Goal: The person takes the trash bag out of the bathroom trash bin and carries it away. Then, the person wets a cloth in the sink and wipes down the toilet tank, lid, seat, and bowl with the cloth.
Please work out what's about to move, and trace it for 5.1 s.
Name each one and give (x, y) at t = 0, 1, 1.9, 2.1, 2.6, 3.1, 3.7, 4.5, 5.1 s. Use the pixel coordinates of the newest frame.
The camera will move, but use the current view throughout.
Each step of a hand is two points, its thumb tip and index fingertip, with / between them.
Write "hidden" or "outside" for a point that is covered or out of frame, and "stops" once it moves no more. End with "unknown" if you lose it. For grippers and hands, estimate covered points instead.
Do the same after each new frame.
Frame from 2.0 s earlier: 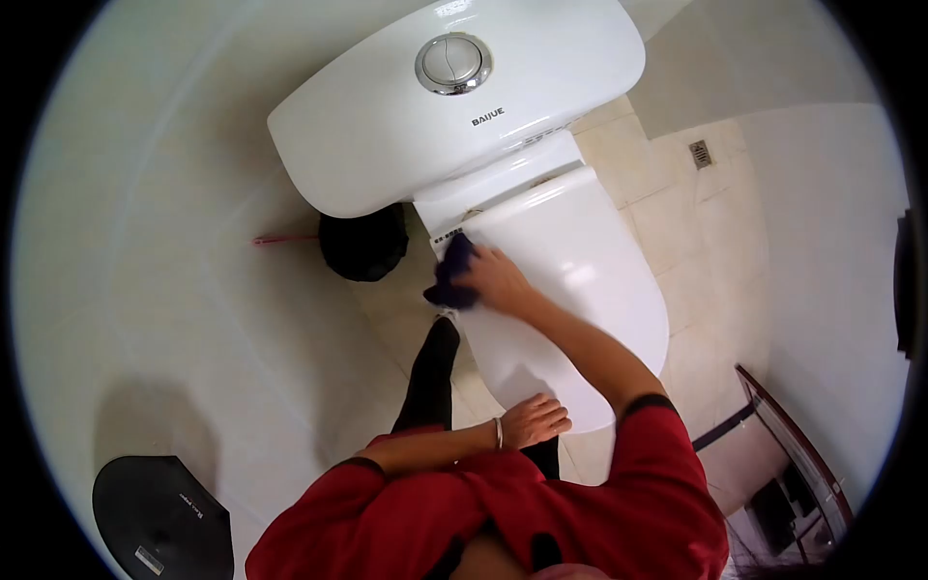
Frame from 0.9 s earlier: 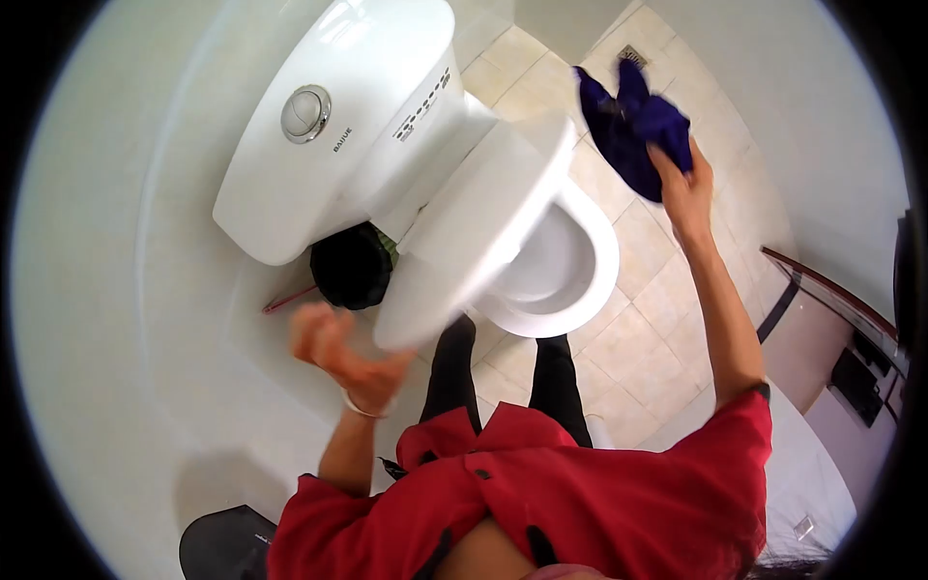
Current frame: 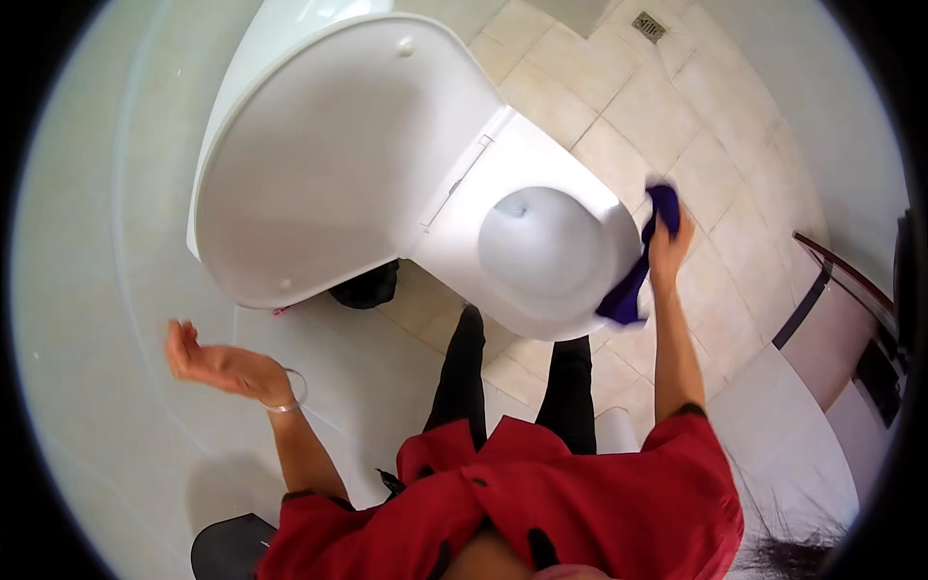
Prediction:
purple cloth: (642, 258) (549, 158) (603, 214) (556, 159) (560, 162) (603, 171) (435, 273) (599, 215) (644, 349)
left hand: (212, 344)/(174, 321) (447, 354)/(443, 335) (452, 369)/(448, 354) (465, 375)/(460, 361) (470, 381)/(463, 368) (464, 382)/(457, 371) (434, 383)/(431, 372) (532, 345)/(536, 328) (590, 386)/(581, 340)
right hand: (659, 214)/(672, 199) (574, 162)/(549, 130) (637, 218)/(606, 198) (585, 166)/(548, 144) (584, 167)/(551, 145) (627, 173)/(610, 144) (445, 304)/(424, 275) (622, 241)/(604, 208) (655, 342)/(655, 335)

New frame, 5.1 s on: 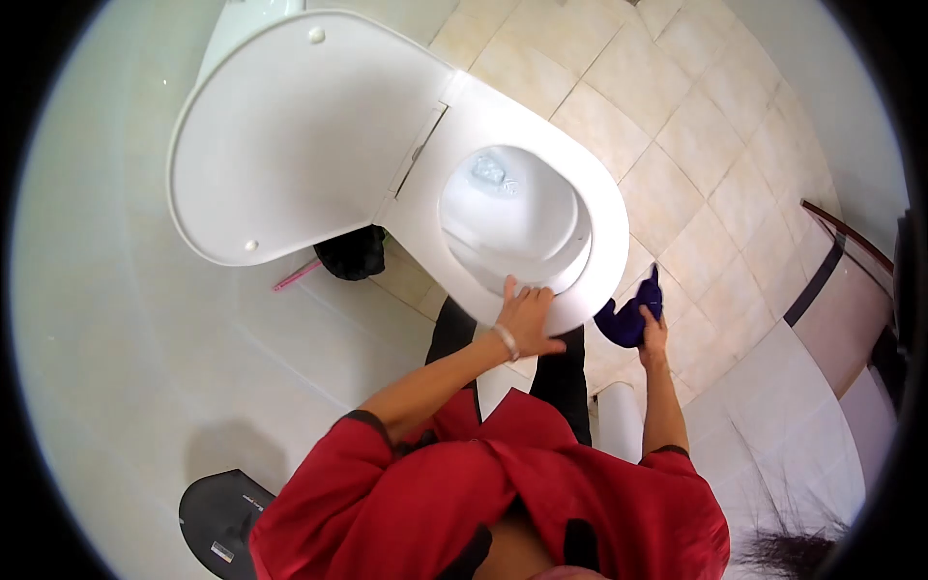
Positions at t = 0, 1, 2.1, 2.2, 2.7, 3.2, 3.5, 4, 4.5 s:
purple cloth: (631, 315) (377, 20) (409, 178) (425, 115) (439, 129) (439, 116) (440, 115) (417, 79) (388, 56)
white toilet lid: (302, 138) (304, 167) (297, 172) stops
white toilet seat ring: (512, 212) (309, 173) stops
left hand: (559, 346)/(548, 298) (189, 270)/(152, 232) (163, 275)/(163, 231) (164, 275)/(164, 231) (163, 276)/(167, 234) (160, 275)/(166, 233) (160, 274)/(165, 233) (161, 270)/(160, 232) (164, 253)/(161, 222)
right hand: (641, 307)/(644, 300) (367, 0)/outside (430, 155)/(447, 155) (423, 105)/(446, 97) (434, 117)/(442, 111) (424, 114)/(441, 112) (428, 112)/(448, 113) (414, 60)/(427, 59) (377, 39)/(405, 29)

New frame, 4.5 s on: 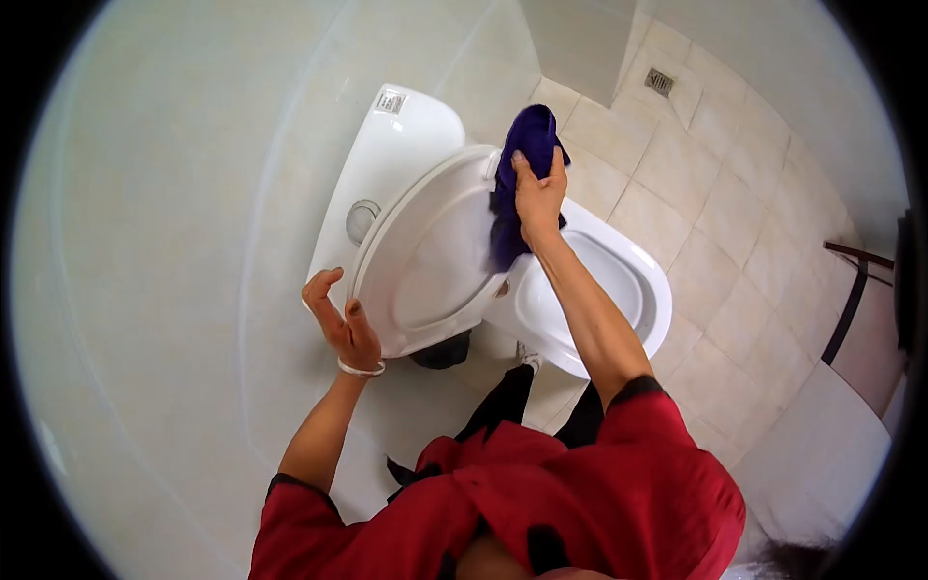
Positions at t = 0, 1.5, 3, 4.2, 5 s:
purple cloth: (522, 170) (478, 300) (601, 349) (645, 255) (642, 294)
left hand: (353, 298)/(339, 271) (342, 283)/(340, 261) (348, 279)/(343, 260) stops
right hand: (517, 156)/(532, 148) (461, 321)/(473, 299) (604, 358)/(598, 339) (623, 253)/(605, 227) (626, 301)/(620, 290)

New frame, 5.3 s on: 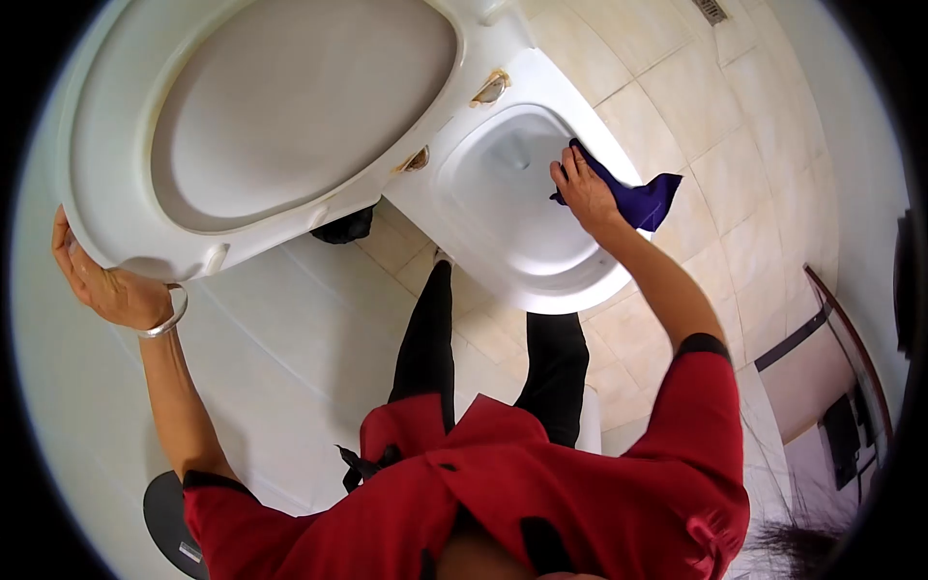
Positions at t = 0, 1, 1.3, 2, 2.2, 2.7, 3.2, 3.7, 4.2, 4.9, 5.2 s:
purple cloth: (631, 196) (613, 204) (616, 214) (507, 262) (454, 220) (449, 204) (420, 216) (485, 120) (478, 105) (459, 141) (507, 80)
left hand: (100, 228)/(99, 198) (98, 228)/(103, 198) (98, 222)/(106, 195) (104, 222)/(100, 189) (99, 233)/(92, 186) (98, 228)/(87, 191) (97, 216)/(86, 179) (107, 213)/(97, 182) (97, 213)/(98, 175) (98, 212)/(84, 174) (102, 213)/(82, 181)
right hand: (572, 187)/(562, 162) (582, 197)/(571, 169) (588, 213)/(584, 185) (501, 260)/(499, 237) (448, 195)/(450, 174) (443, 195)/(456, 177) (407, 239)/(405, 209) (496, 105)/(514, 107) (470, 103)/(495, 95) (435, 142)/(462, 127) (488, 87)/(516, 73)

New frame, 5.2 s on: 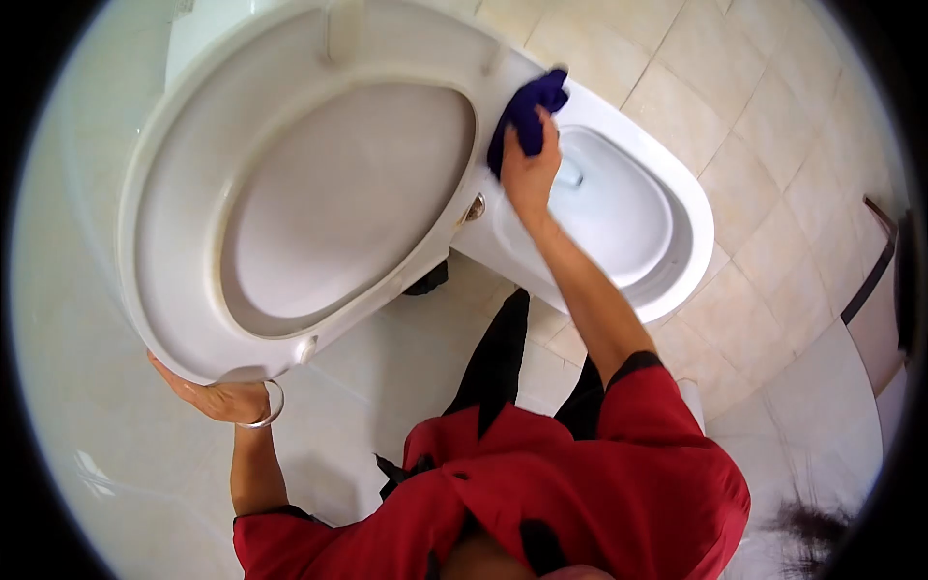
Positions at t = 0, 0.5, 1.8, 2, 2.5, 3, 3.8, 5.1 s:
purple cloth: (523, 117) (527, 136) (567, 257) (584, 265) (666, 214) (647, 166) (523, 246) (644, 297)
left hand: (195, 343)/(165, 319) (199, 340)/(159, 322) (187, 343)/(169, 325) (200, 340)/(179, 319) (191, 348)/(189, 322) (191, 351)/(186, 319) (187, 349)/(173, 319) (170, 377)/(156, 349)
right hand: (509, 130)/(530, 108) (506, 149)/(527, 136) (546, 262)/(548, 247) (586, 291)/(585, 278) (684, 251)/(671, 235) (637, 201)/(631, 187) (531, 262)/(536, 241) (651, 314)/(644, 303)

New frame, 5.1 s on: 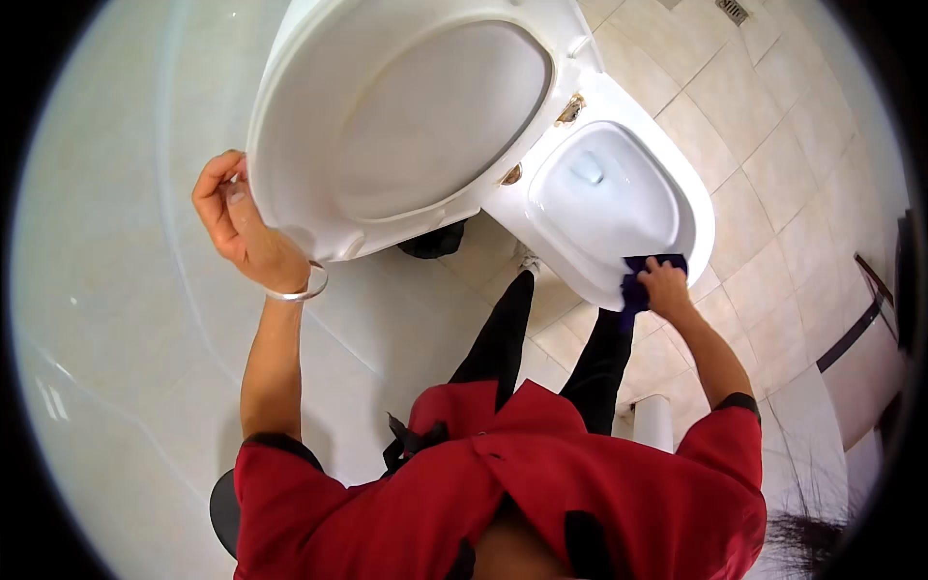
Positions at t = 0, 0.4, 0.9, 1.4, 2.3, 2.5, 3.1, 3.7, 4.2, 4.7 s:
purple cloth: (645, 278) (528, 216) (510, 265) (511, 201) (590, 131) (570, 119) (587, 175) (718, 363) (607, 113) (652, 135)
white toilet seat ring: (438, 120) (438, 120) (438, 120) (447, 111) (467, 131) (469, 137) (521, 162) (622, 216) (610, 199) (604, 193)
left hand: (235, 189)/(236, 156) (242, 175)/(243, 142) (247, 177)/(236, 154) (354, 167)/(254, 165) (379, 271)/(269, 229) (376, 307)/(258, 240) (362, 343)/(320, 267) (647, 359)/(667, 351) (645, 320)/(660, 308) (550, 324)/(559, 307)
right hand: (649, 295)/(644, 284) (539, 231)/(535, 203) (507, 281)/(499, 268) (510, 235)/(498, 221) (573, 136)/(580, 119) (580, 110)/(597, 98) (595, 178)/(609, 151) (729, 370)/(740, 357) (620, 163)/(604, 149) (650, 169)/(632, 144)

